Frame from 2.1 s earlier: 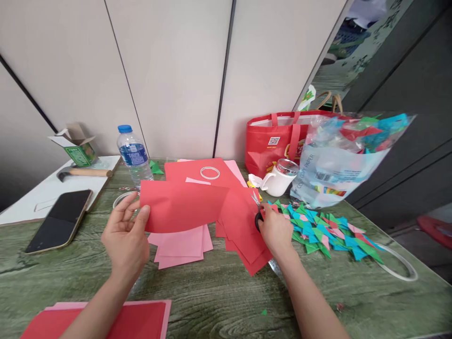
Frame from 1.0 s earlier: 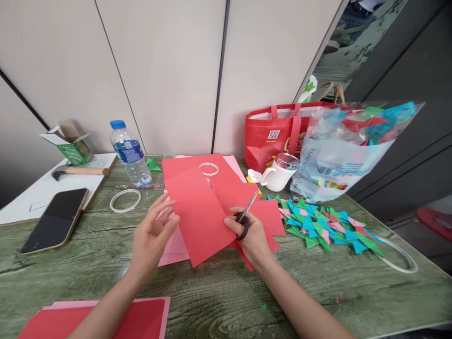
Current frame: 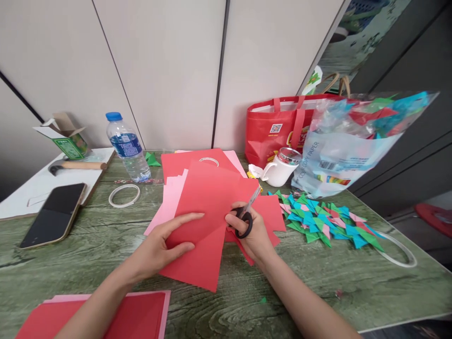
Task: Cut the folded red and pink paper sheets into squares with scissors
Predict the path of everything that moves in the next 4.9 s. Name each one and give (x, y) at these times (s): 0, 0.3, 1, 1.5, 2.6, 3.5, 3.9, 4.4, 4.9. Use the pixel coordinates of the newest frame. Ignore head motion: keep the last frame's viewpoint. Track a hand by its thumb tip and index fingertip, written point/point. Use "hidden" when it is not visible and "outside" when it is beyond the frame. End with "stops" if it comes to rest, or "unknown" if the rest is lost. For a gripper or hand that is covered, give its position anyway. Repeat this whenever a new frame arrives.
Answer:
black-handled scissors: (246, 212) (255, 206) (218, 242) (220, 240) (220, 241) (221, 239) (226, 228) (260, 200) (238, 212)
red paper sheet: (203, 222) (205, 227) (182, 203) (186, 206) (187, 209) (189, 209) (189, 208) (232, 195) (239, 201)
left hand: (193, 242)/(202, 214) (194, 245)/(205, 219) (184, 224)/(179, 198) (186, 225)/(185, 200) (187, 226)/(184, 199) (188, 229)/(189, 203) (188, 228)/(187, 201) (198, 250)/(187, 197) (194, 242)/(189, 205)
right hand: (228, 217)/(233, 208) (240, 206)/(244, 200) (201, 258)/(197, 235) (200, 263)/(197, 231) (201, 261)/(199, 231) (197, 251)/(199, 228) (212, 229)/(214, 229) (249, 203)/(249, 195) (226, 213)/(226, 208)

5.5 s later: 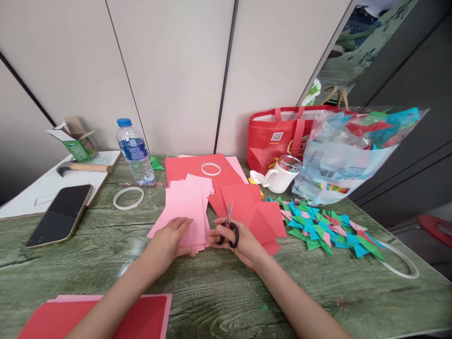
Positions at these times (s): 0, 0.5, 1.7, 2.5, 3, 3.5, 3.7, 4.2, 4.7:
black-handled scissors: (228, 226) (229, 226) (237, 235) (229, 231) (246, 215) (262, 210) (257, 209) (254, 208) (227, 243)
creased pink paper sheet: (187, 215) (187, 215) (214, 223) (200, 247) (202, 219) (205, 200) (202, 197) (203, 191) (158, 161)
left hand: (191, 244)/(195, 223) (181, 237)/(194, 233) (202, 263)/(212, 266) (209, 238)/(211, 223) (189, 221)/(192, 216) (180, 215)/(184, 207) (181, 212)/(183, 213) (186, 219)/(189, 224) (165, 202)/(168, 204)
right hand: (218, 226)/(217, 223) (219, 225)/(219, 222) (228, 223)/(218, 222) (214, 241)/(214, 227) (232, 216)/(236, 208) (248, 206)/(255, 201) (242, 210)/(248, 201) (239, 212)/(245, 203) (216, 256)/(214, 236)

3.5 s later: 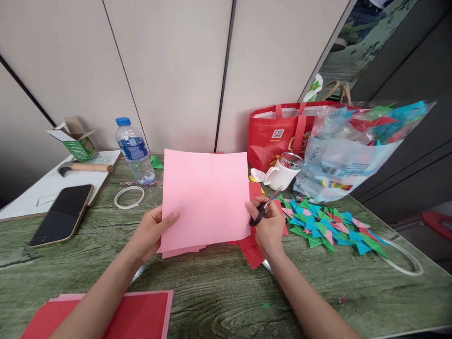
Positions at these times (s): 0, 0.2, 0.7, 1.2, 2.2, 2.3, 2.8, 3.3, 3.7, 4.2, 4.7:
black-handled scissors: (263, 208) (258, 207) (254, 206) (228, 241) (220, 247) stops
creased pink paper sheet: (206, 199) (202, 195) (203, 189) (157, 159) (191, 169) stops
left hand: (180, 213)/(185, 206) (181, 211)/(183, 211) (186, 218)/(189, 222) (165, 201)/(169, 203) (181, 214)/(181, 231) (180, 215)/(181, 231) (181, 214)/(181, 230) (180, 215)/(180, 234) (179, 214)/(179, 235) (179, 215)/(179, 237) (180, 214)/(179, 239)
right hand: (248, 204)/(256, 199) (242, 208)/(249, 199) (239, 211)/(246, 201) (216, 254)/(214, 234) (206, 259)/(206, 241) (206, 259)/(206, 241) (205, 259)/(205, 240) (205, 260)/(205, 241) (204, 259)/(205, 243) (203, 257)/(206, 245) (203, 256)/(208, 247)

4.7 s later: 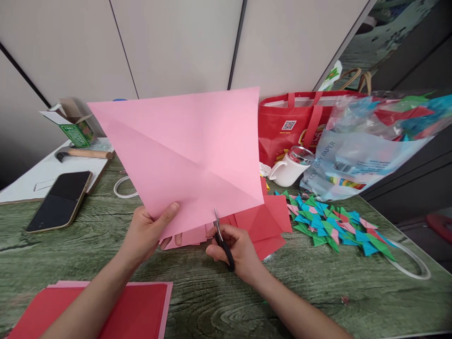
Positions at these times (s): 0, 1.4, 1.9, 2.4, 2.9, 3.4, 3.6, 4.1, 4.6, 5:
creased pink paper sheet: (193, 161) (198, 167) (201, 170) (205, 173) (204, 173) (204, 173) (209, 177) (212, 180) stops
left hand: (181, 207)/(179, 233) (183, 209)/(180, 236) (184, 210)/(178, 238) (187, 213)/(184, 239) (187, 214)/(183, 238) (187, 214)/(183, 240) (189, 215)/(183, 243) (192, 219)/(186, 247) stops
right hand: (204, 251)/(209, 241) (204, 251)/(209, 240) (203, 250)/(213, 242) (204, 247)/(214, 244) (205, 246)/(217, 245) (205, 245)/(215, 243) (205, 247)/(211, 236) (204, 246)/(211, 222) (204, 246)/(210, 235) (206, 244)/(215, 243)

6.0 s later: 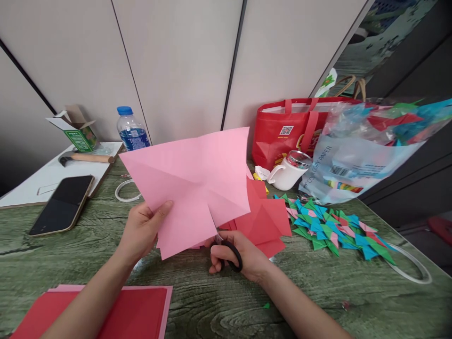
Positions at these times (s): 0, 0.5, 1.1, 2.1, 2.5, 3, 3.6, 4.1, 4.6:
black-handled scissors: (222, 244) (228, 245) (225, 239) (227, 240) (227, 240) (226, 239) (228, 234) stops
creased pink paper sheet: (194, 186) (190, 189) (201, 195) (207, 199) (208, 200) (208, 200) (211, 206) (211, 208) (210, 210)
left hand: (174, 204)/(175, 203) (169, 199)/(167, 201) (183, 211)/(181, 213) (186, 215)/(180, 223) (185, 216)/(178, 225) (187, 215)/(180, 222) (191, 220)/(189, 223) (192, 221)/(190, 221) (193, 219)/(190, 218)
right hand: (210, 251)/(209, 251) (221, 267)/(209, 217) (210, 260)/(207, 221) (206, 255)/(209, 237) (207, 251)/(209, 238) (208, 251)/(208, 238) (208, 247)/(212, 231) (210, 244)/(212, 230) (211, 243)/(213, 234)

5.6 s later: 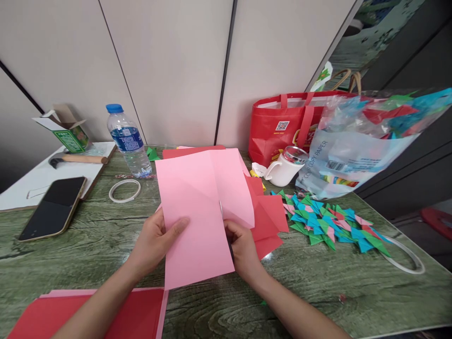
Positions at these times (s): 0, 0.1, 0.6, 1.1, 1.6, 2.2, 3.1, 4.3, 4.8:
creased pink paper sheet: (205, 209) (204, 208) (204, 215) (206, 217) (206, 218) (206, 217) (205, 224) (206, 227) (206, 227)
left hand: (187, 220)/(185, 214) (186, 219)/(186, 213) (186, 216)/(183, 218) (189, 219)/(185, 223) stops
right hand: (209, 243)/(212, 238) (209, 243)/(213, 238) (206, 245)/(209, 235) (206, 245)/(209, 229) (207, 245)/(209, 233) (208, 243)/(211, 235) (207, 242)/(210, 221) (210, 242)/(214, 237) (212, 242)/(216, 238)

